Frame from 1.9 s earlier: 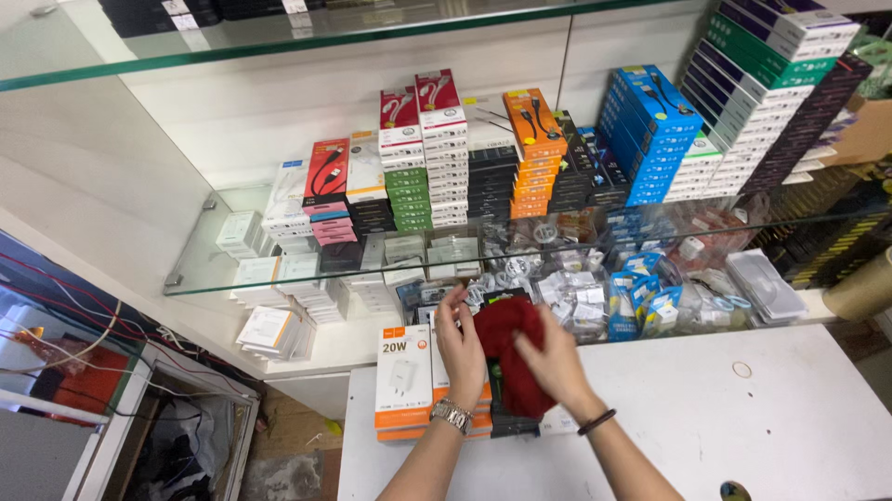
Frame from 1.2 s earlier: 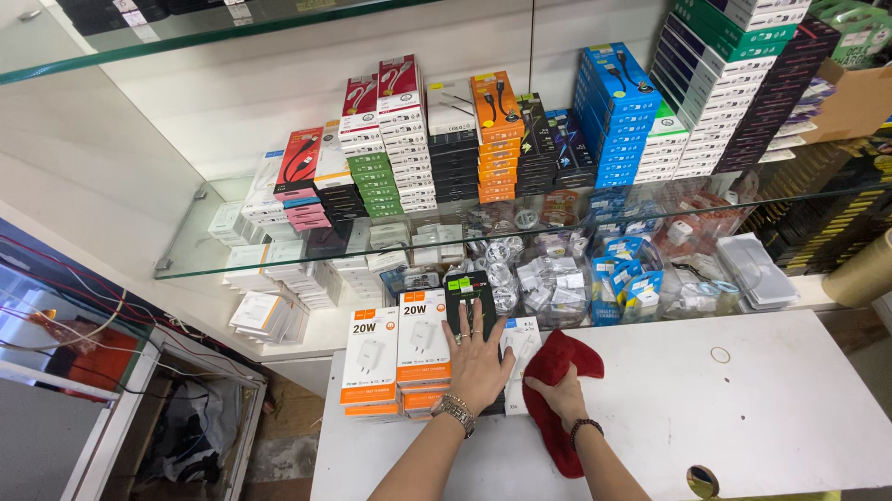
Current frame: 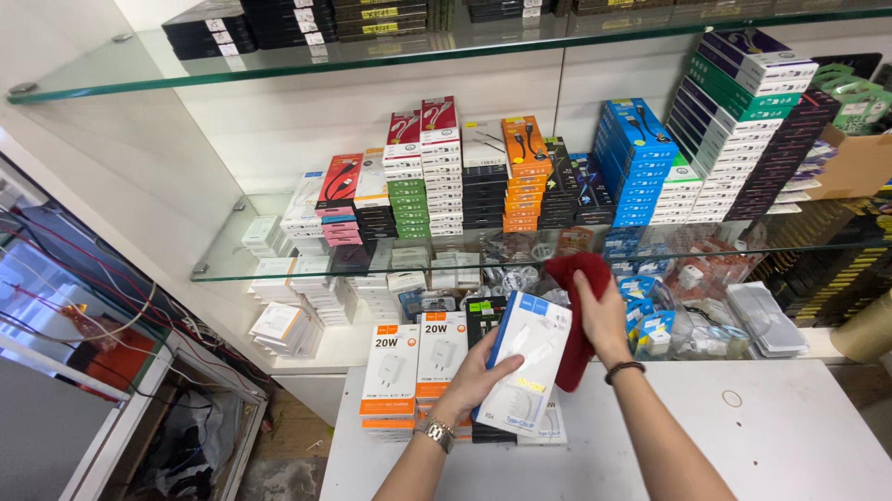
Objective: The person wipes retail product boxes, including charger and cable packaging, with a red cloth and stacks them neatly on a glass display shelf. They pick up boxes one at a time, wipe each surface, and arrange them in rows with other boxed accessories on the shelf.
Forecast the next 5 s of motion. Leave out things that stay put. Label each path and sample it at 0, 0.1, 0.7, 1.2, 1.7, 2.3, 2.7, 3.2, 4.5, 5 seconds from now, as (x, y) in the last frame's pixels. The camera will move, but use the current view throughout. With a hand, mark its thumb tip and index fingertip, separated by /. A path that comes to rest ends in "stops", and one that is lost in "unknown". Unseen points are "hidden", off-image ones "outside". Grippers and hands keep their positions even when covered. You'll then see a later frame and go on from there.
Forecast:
red cloth: (576, 299) (558, 295) (495, 348) (450, 350) (444, 382) (444, 382) (444, 382) (444, 382) (444, 382) (414, 328)
white and blue PD 20W cable box: (524, 363) (507, 357) (437, 298) (353, 292) (343, 290) (302, 192) (315, 188) (300, 188) stops
white and blue PD 20W cable box: (545, 422) (545, 422) (545, 422) (545, 422) (545, 422) (545, 422) (545, 422) (545, 422) (430, 310) (351, 323)
left hand: (523, 357)/(512, 329) (519, 357)/(512, 329) (429, 290)/(428, 282) (341, 291)/(344, 288) (345, 294)/(331, 284) (293, 223)/(283, 213) (310, 224)/(304, 208) (400, 277)/(396, 258) (411, 303)/(436, 299) (318, 311)/(351, 299)
right hand: (575, 271)/(578, 268) (558, 271)/(552, 270) (477, 322)/(478, 305) (426, 332)/(431, 320) (375, 339)/(363, 289) (322, 232)/(308, 200) (326, 235)/(329, 218) (409, 258)/(406, 251) (489, 305)/(488, 289) (412, 320)/(415, 293)

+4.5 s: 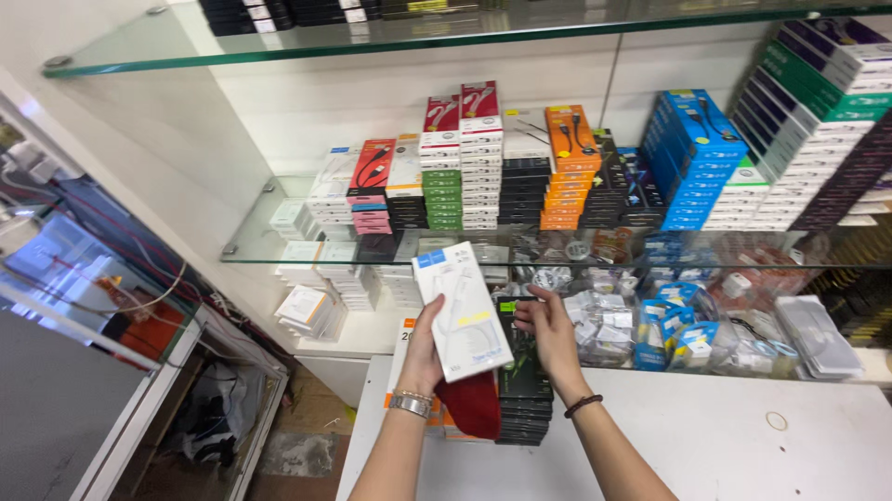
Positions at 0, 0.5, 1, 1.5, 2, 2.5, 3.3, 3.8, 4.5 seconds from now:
red cloth: (471, 404) (442, 326) (437, 265) (448, 287) (437, 353) (458, 369) hidden hidden (465, 361)
white and blue PD 20W cable box: (461, 310) (383, 317) (414, 328) (409, 299) (362, 301) (360, 292) (346, 162) (350, 168) (331, 164)
left hand: (439, 298)/(465, 295) (344, 300)/(378, 289) (426, 317)/(424, 293) (397, 285)/(397, 282) (344, 292)/(360, 293) (350, 295)/(343, 282) (342, 176)/(331, 172) (346, 178)/(342, 177) (432, 331)/(412, 321)
right hand: (521, 306)/(520, 289) (440, 317)/(444, 289) (426, 256)/(430, 231) (446, 257)/(430, 260) (415, 319)/(428, 294) (417, 312)/(419, 282) (366, 226)/(361, 190) (361, 227)/(359, 188) (463, 392)/(457, 325)

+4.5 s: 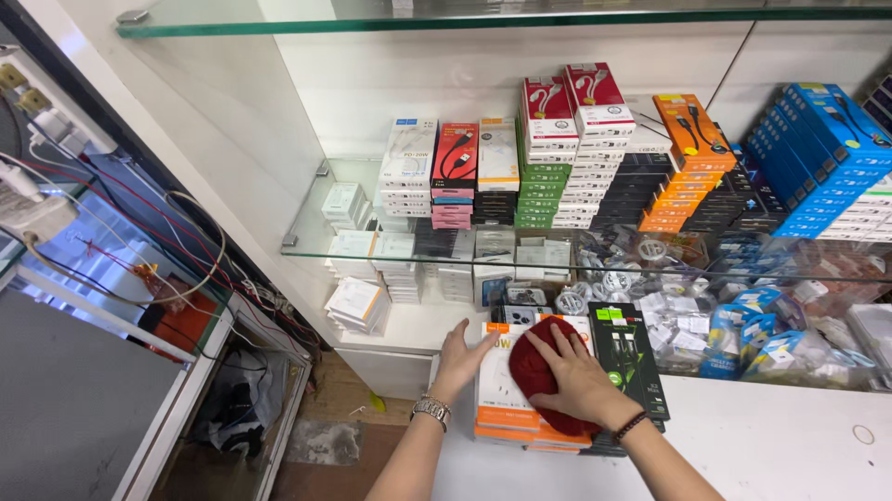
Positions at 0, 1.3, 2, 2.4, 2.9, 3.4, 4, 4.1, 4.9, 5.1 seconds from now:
red cloth: (544, 369) (571, 293) (530, 311) (547, 327) (485, 360) (511, 343) (485, 291) stops
white and orange 20W charger box: (502, 379) (507, 349) (486, 344) (487, 341) (435, 307) (410, 306) (342, 221) (338, 196) (328, 173) (328, 173)
left hand: (494, 332)/(467, 319) (506, 329)/(491, 318) (486, 313)/(467, 302) (476, 299)/(457, 294) (408, 291)/(410, 291) (381, 293)/(382, 291) (322, 229)/(302, 221) (325, 230)/(305, 213) (353, 240)/(335, 201) (400, 262)/(381, 229)
right hand: (537, 401)/(527, 329) (547, 267)/(555, 247) (543, 277)/(520, 275) (528, 295)/(507, 285) (472, 329)/(482, 283) (509, 333)/(516, 307) (355, 231)/(373, 213) (344, 210)/(368, 193) (363, 262)/(354, 242) (450, 319)/(448, 293)

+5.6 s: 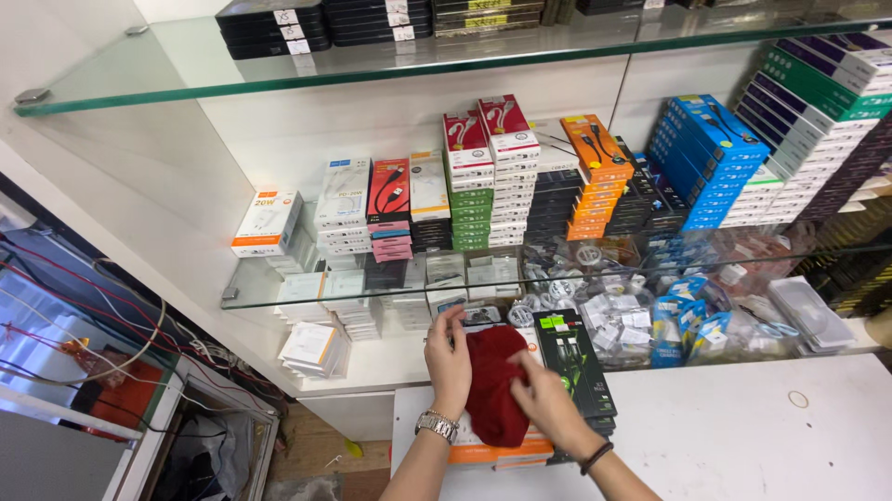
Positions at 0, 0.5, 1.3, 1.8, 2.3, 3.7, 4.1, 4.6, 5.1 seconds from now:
red cloth: (496, 383) (593, 371) (524, 299) (452, 322) (470, 350) hidden (489, 343) (489, 343) (503, 369)
black and green cable box: (571, 365) (552, 361) (503, 378) (429, 292) (414, 331) (309, 243) (302, 226) stops
left hand: (455, 320)/(458, 307) (549, 337)/(529, 328) (512, 364)/(509, 344) (422, 310)/(449, 294) (384, 322)/(412, 308) (279, 265)/(285, 259) (295, 276)/(299, 270) (335, 271)/(317, 252) (439, 323)/(440, 308)
right hand: (516, 383)/(514, 365) (565, 354)/(582, 343) (518, 304)/(530, 265) (444, 334)/(463, 317) (481, 359)/(485, 331) (326, 298)/(315, 279) (322, 287)/(308, 262) (421, 310)/(417, 297) (508, 398)/(488, 350)

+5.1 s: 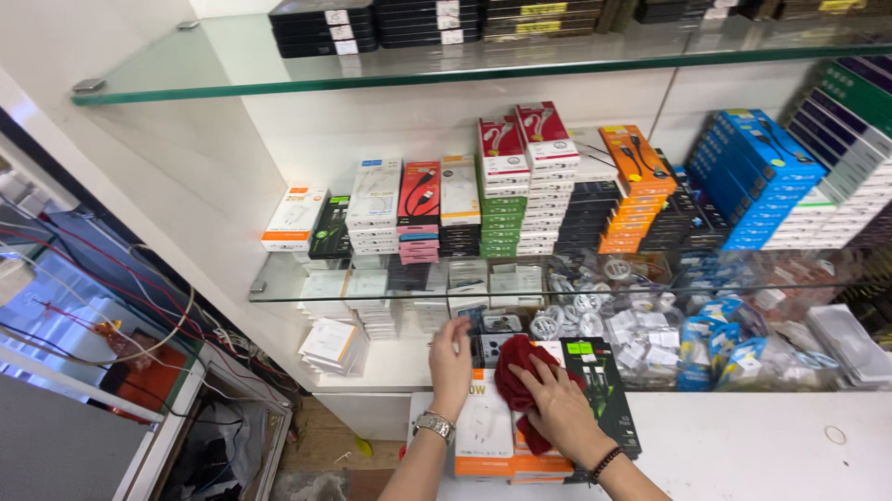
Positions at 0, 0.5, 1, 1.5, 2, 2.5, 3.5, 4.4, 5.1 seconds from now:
red cloth: (527, 383) (615, 392) (626, 384) (531, 352) (538, 346) (517, 326) (520, 354) hidden (514, 380)
black and green cable box: (599, 392) (581, 376) (591, 364) (503, 359) (493, 385) (485, 339) (313, 278) (333, 216) (329, 219)
left hand: (461, 330)/(463, 315) (593, 404)/(576, 370) (557, 342)/(547, 326) (492, 332)/(512, 329) (492, 355)/(491, 344) (460, 311)/(439, 296) (302, 277)/(309, 266) (339, 275)/(325, 246) (480, 369)/(459, 348)
right hand: (528, 412)/(510, 361) (609, 376)/(623, 350) (610, 360)/(624, 331) (527, 344)/(525, 301) (523, 309)/(530, 286) (498, 306)/(483, 313) (354, 317)/(322, 288) (350, 267)/(336, 240) (518, 413)/(514, 340)

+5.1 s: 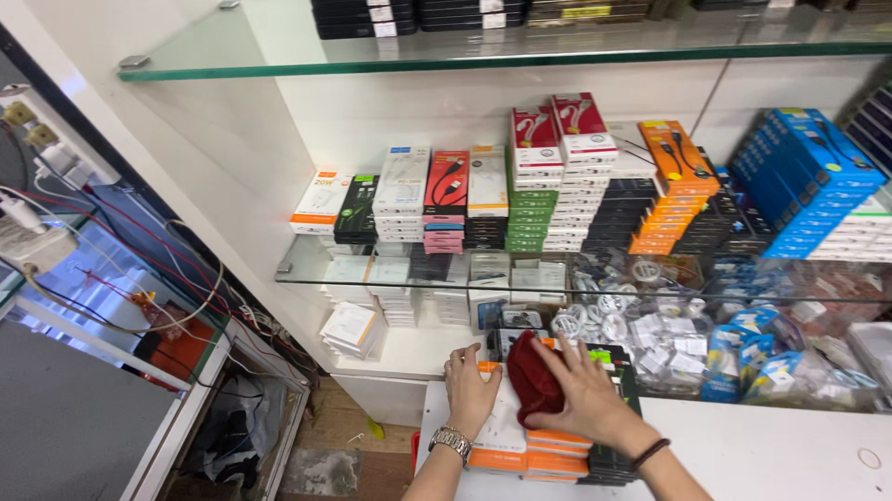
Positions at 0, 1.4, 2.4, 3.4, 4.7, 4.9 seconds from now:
red cloth: (534, 379) (547, 331) (549, 323) (509, 327) hidden hidden
white and orange 20W charger box: (557, 404) (524, 345) (527, 357) (442, 308) (315, 181) (322, 188)
left hand: (499, 364)/(478, 342) (534, 352)/(522, 319) (556, 404)/(576, 404) (435, 298)/(429, 301) (332, 251)/(314, 213) (343, 250)/(323, 215)
right hand: (535, 412)/(535, 338) (545, 306)/(547, 293) (533, 306)/(531, 278) (470, 353)/(472, 320) (326, 207)/(351, 176) (330, 206)/(345, 183)

